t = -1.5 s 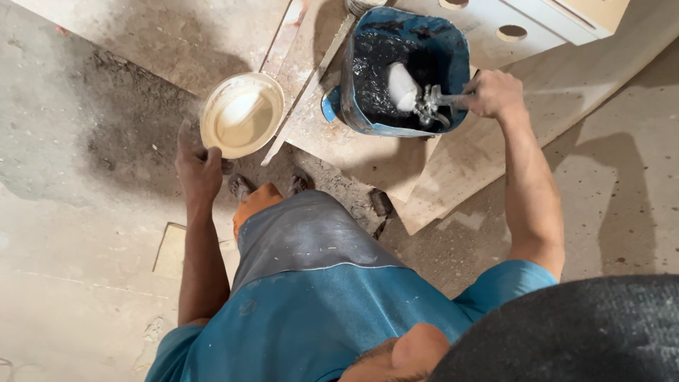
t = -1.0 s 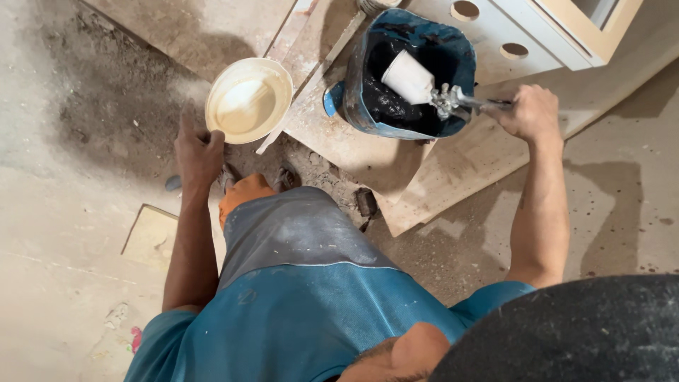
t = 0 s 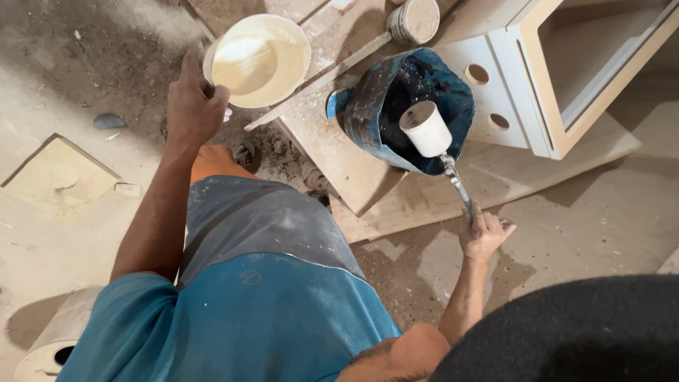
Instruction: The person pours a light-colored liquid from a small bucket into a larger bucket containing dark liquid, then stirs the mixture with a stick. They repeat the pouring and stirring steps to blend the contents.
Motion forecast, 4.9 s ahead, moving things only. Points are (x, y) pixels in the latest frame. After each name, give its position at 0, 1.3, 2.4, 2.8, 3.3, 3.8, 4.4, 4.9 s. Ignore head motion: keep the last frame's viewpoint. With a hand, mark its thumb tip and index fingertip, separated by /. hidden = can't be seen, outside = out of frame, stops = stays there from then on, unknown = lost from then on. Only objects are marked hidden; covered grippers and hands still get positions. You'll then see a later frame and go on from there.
small cream plastic bucket: (258, 60) (265, 48) outside outside outside outside outside outside
spray gun with white cup: (441, 152) (399, 114) (390, 126) stops
left hand: (219, 89)/(193, 41) (197, 98)/(171, 41) (21, 21)/outside outside outside outside outside outside
right hand: (466, 207)/(473, 203) (415, 153)/(416, 149) (228, 146)/(234, 124) (181, 123)/(182, 100) (143, 90)/(151, 65) outside outside (100, 10)/(87, 2)

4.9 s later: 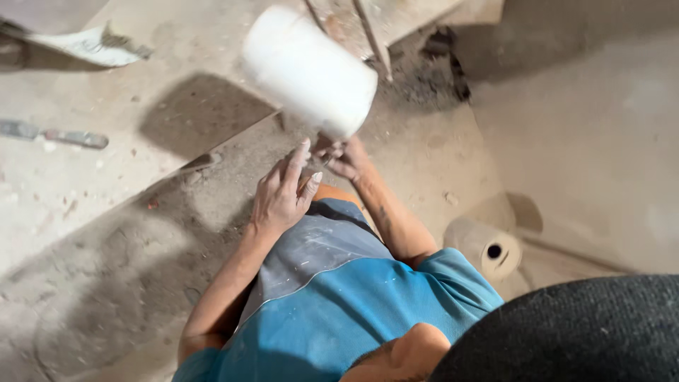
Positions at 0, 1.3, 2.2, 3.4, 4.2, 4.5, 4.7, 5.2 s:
small cream plastic bucket: (310, 72) (323, 96) (175, 127) (135, 152) stops
left hand: (317, 176)/(302, 140) (258, 210)/(240, 187) (181, 211)/(154, 196) (174, 162)/(165, 147) (175, 164)/(173, 154) (178, 169)/(173, 153) (181, 166)/(174, 151) (180, 159)/(175, 150)
right hand: (332, 127)/(328, 133) (353, 137)/(347, 139) (219, 141)/(211, 131) (173, 175)/(174, 170) (180, 175)/(178, 167) stops

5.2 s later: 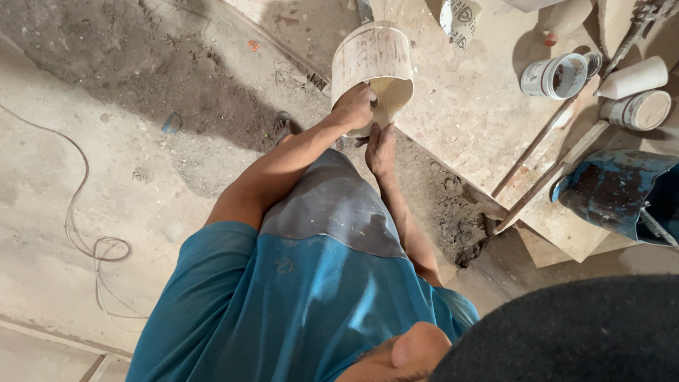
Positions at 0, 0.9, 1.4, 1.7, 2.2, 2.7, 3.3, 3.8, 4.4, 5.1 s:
small cream plastic bucket: (371, 74) (372, 76) (374, 77) (373, 77) (370, 75) (366, 76) (360, 76) (358, 78) (355, 76) (350, 77)
left hand: (374, 107)/(377, 97) (372, 107)/(376, 106) (372, 110)/(377, 105) (368, 115)/(372, 117) (371, 107)/(378, 100) (372, 98)/(372, 71) (361, 109)/(357, 105) (358, 109)/(353, 94) (362, 105)/(359, 98) (356, 99)/(351, 94)
right hand: (376, 123)/(378, 115) (377, 125)/(373, 120) (379, 126)/(375, 120) (379, 127)/(373, 123) (379, 124)/(372, 121) (374, 126)/(369, 123) (371, 126)/(368, 123) (365, 127)/(364, 127) (366, 127)/(366, 126) (365, 126)/(366, 121)

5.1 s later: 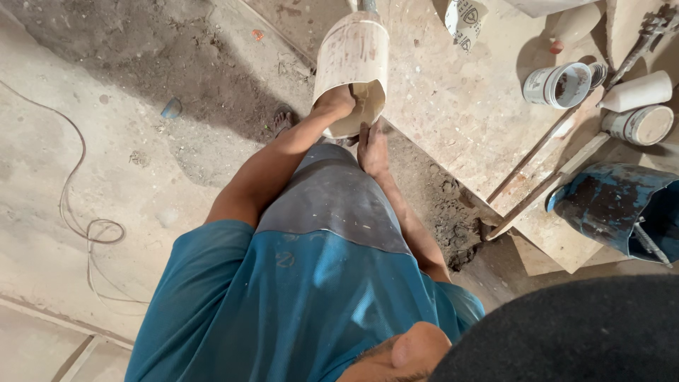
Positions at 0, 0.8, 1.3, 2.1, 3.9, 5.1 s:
small cream plastic bucket: (351, 72) (379, 71) (410, 57) (415, 57) (419, 53) (419, 53)
left hand: (356, 95)/(352, 89) (275, 91)/(282, 84) (215, 135)/(212, 124) outside outside (431, 88)/(446, 74)
right hand: (364, 122)/(365, 118) (383, 113)/(378, 112) (423, 85)/(415, 91) (442, 99)/(436, 93) (365, 159)/(380, 158) (440, 141)/(430, 140)

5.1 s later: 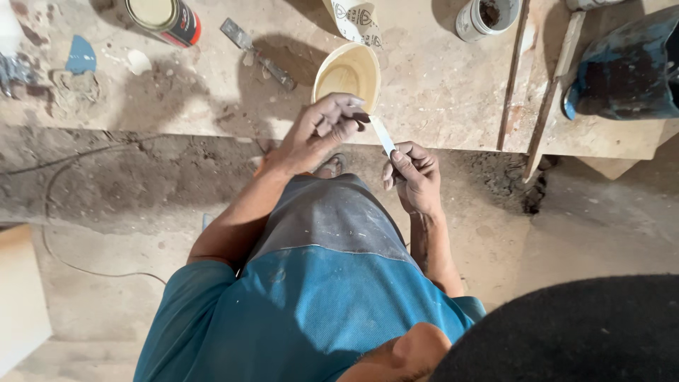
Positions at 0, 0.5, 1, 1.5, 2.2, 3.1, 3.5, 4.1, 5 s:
small cream plastic bucket: (347, 80) (347, 80) (346, 91) (366, 105) (366, 115) stops
thin metal blade: (383, 136) (368, 139) (400, 121) (409, 98) (419, 133) (423, 132) (420, 139) (406, 148) (424, 134)
left hand: (353, 125)/(359, 105) (364, 128)/(378, 118) (328, 90)/(304, 57) (373, 104)/(377, 71) (379, 127)/(387, 95) (381, 134)/(387, 100) (382, 131)/(390, 101) (381, 133)/(389, 104) (376, 134)/(379, 103)
right hand: (397, 153)/(388, 156) (381, 157)/(373, 155) (409, 138)/(404, 134) (427, 109)/(415, 95) (426, 141)/(416, 128) (426, 141)/(422, 124) (427, 146)/(419, 137) (412, 149)/(405, 143) (433, 143)/(427, 131)

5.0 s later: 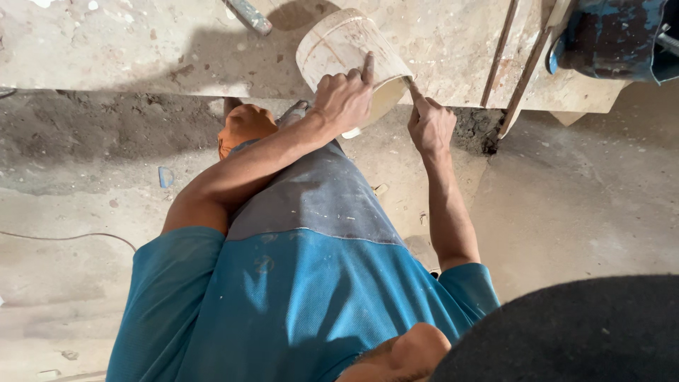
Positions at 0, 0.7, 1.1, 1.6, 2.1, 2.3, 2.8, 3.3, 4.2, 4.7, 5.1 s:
small cream plastic bucket: (353, 67) (352, 65) (351, 65) (348, 65) (349, 66) (349, 66) (345, 67) (347, 65) (333, 51) (326, 50) (317, 51)
thin metal blade: (412, 88) (388, 93) (406, 88) (382, 93) (400, 91) (398, 94) (380, 97) (378, 93) (391, 44) stops
left hand: (362, 89)/(366, 52) (359, 87)/(361, 50) (363, 88)/(359, 52) (359, 81)/(356, 44) (357, 93)/(352, 52) (355, 86)/(351, 50) (357, 79)/(351, 43) (352, 88)/(345, 48) (314, 46)/(302, 21) (318, 45)/(300, 1) (350, 68)/(336, 74)
right hand: (420, 99)/(415, 84) (399, 106)/(391, 94) (417, 100)/(410, 89) (389, 103)/(383, 93) (403, 105)/(402, 89) (405, 107)/(399, 91) (385, 108)/(381, 95) (381, 106)/(381, 91) (397, 56)/(412, 48) (373, 43)/(372, 42) (365, 66)/(361, 68)

